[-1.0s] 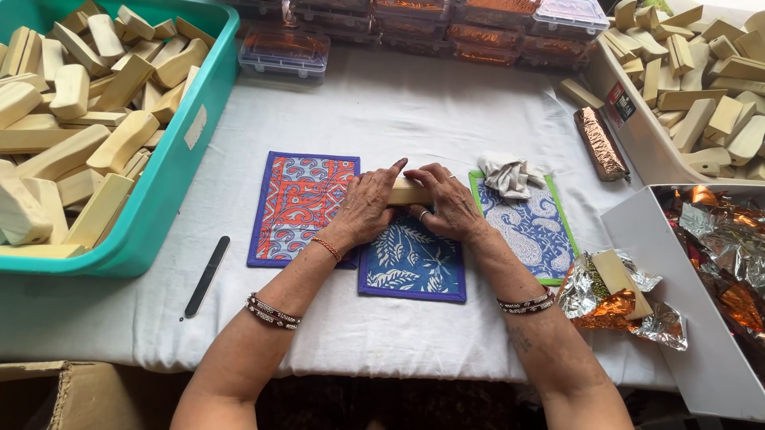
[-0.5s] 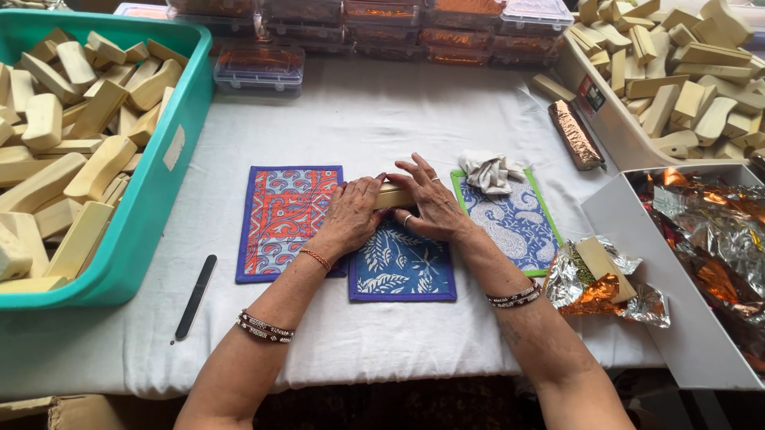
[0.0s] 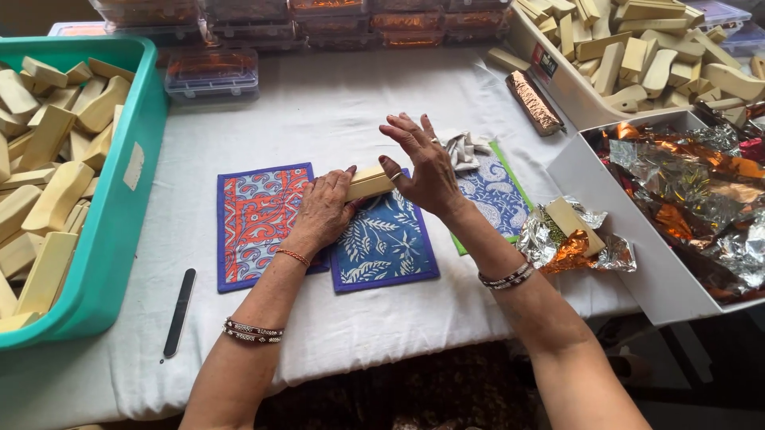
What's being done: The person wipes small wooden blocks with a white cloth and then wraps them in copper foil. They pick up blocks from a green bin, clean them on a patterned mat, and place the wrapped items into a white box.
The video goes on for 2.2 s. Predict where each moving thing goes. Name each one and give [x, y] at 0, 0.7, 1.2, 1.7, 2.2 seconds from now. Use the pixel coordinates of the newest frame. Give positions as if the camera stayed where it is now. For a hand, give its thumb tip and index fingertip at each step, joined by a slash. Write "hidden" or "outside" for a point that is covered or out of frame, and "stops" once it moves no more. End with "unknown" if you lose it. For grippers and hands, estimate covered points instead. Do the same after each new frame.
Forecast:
small stack of wooden blocks: [369, 183] [366, 184] [365, 184] [309, 142] [404, 204]
crinkled silver and copper foil sheet: [663, 177] [668, 165] [708, 132] [397, 163] [387, 204]
left hand: [360, 202]/[352, 168] [360, 202]/[350, 168] [359, 204]/[350, 168] [318, 161]/[295, 140] [386, 208]/[396, 193]
right hand: [383, 162]/[385, 132] [656, 184]/[692, 159] [757, 120]/[749, 123] [425, 141]/[422, 135] [390, 179]/[390, 167]

